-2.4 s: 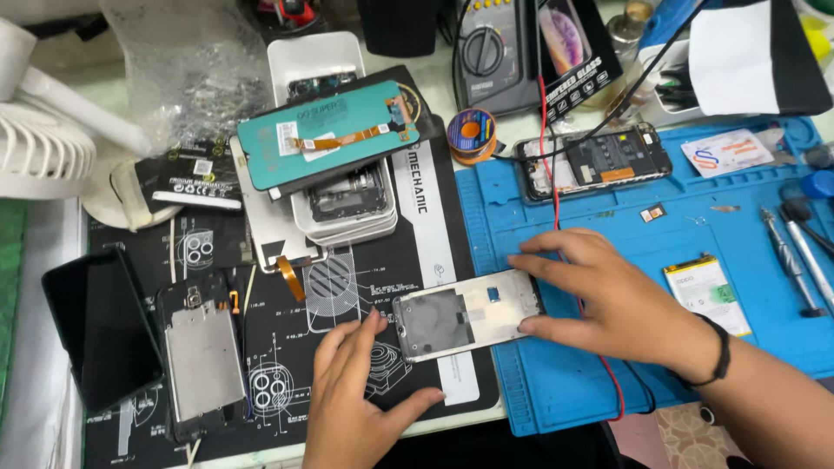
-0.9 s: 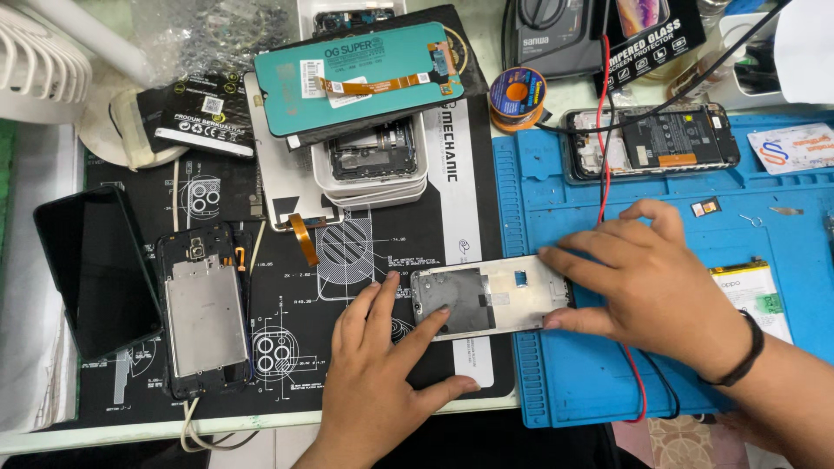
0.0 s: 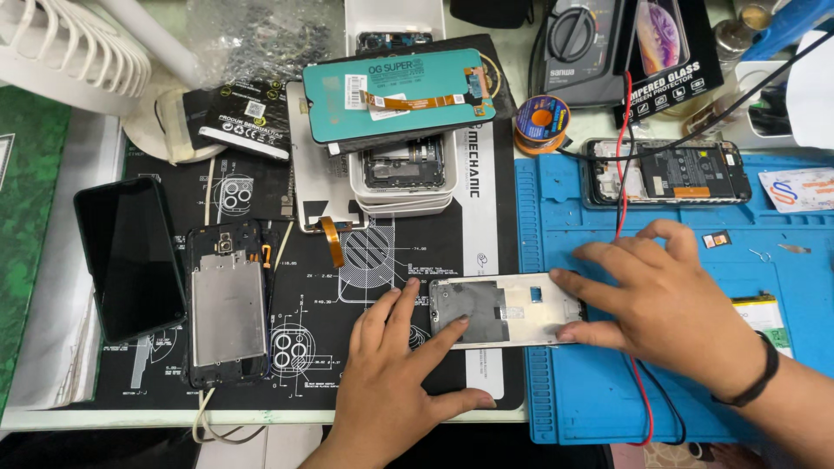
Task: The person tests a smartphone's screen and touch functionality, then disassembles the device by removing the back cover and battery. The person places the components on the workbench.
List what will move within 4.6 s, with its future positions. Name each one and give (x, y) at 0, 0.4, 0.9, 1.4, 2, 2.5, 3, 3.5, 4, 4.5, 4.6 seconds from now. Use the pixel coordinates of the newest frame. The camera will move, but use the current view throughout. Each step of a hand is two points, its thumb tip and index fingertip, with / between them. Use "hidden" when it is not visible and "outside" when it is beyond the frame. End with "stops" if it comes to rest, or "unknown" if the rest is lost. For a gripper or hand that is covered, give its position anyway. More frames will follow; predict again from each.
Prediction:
left hand: (489, 403)/(461, 324) (493, 405)/(462, 325) (494, 405)/(465, 325) (494, 403)/(465, 324) (493, 405)/(464, 324) (476, 400)/(418, 288) stops
right hand: (563, 337)/(557, 277) (575, 333)/(573, 284) (572, 356)/(587, 300) (579, 361)/(590, 290) (579, 418)/(583, 354) (496, 421)/(484, 358) (462, 423)/(450, 360) (474, 412)/(460, 350) (536, 380)/(529, 324) (505, 371)/(483, 310) (515, 370)/(494, 307)

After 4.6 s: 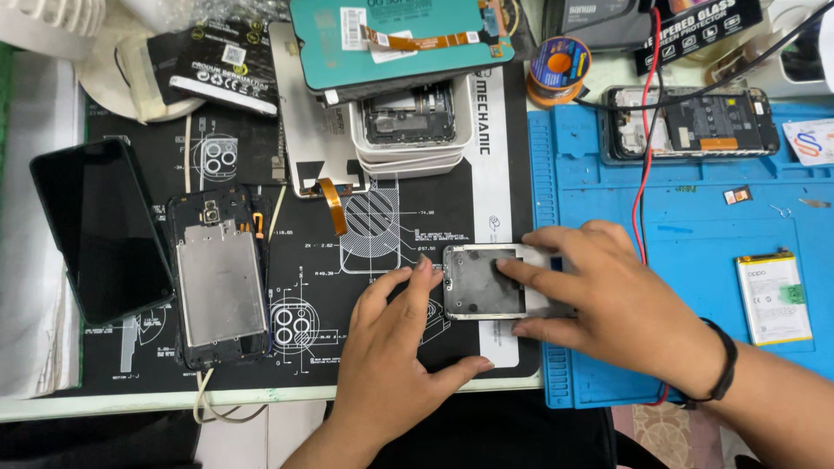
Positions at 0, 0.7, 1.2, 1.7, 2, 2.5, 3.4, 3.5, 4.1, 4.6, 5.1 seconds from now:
silver phone midframe with dark patch: (523, 281) (521, 281) (519, 281) (521, 282) (527, 285) (526, 284) (521, 278) (520, 280) (518, 270) (516, 262) (516, 262)
left hand: (485, 365)/(423, 261) (485, 364)/(423, 258) (485, 364)/(422, 259) (485, 366)/(420, 261) (484, 367)/(418, 262) (482, 362)/(415, 257) (478, 358)/(402, 254) (479, 358)/(402, 254) (480, 352)/(400, 250) (476, 354)/(401, 254) (466, 347)/(395, 257)
right hand: (524, 335)/(504, 271) (539, 346)/(521, 287) (532, 336)/(519, 278) (530, 317)/(528, 262) (642, 285)/(645, 249) (559, 335)/(551, 235) (558, 326)/(551, 234) (559, 327)/(551, 235) (561, 315)/(542, 224) (722, 193)/(748, 192) outside

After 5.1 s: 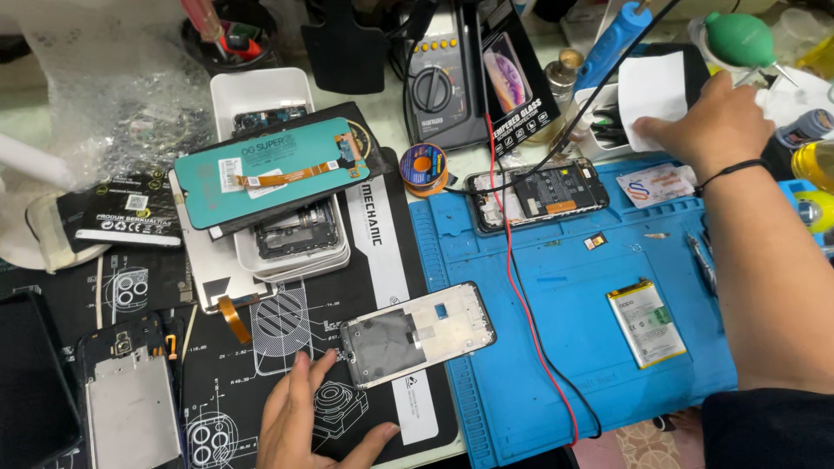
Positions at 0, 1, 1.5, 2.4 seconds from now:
white paper sheet with black backing: (655, 96) (685, 82) (702, 79) (702, 79)
right hand: (635, 129)/(713, 89) (666, 115)/(676, 97) (612, 128)/(604, 106) (608, 125)/(594, 95)

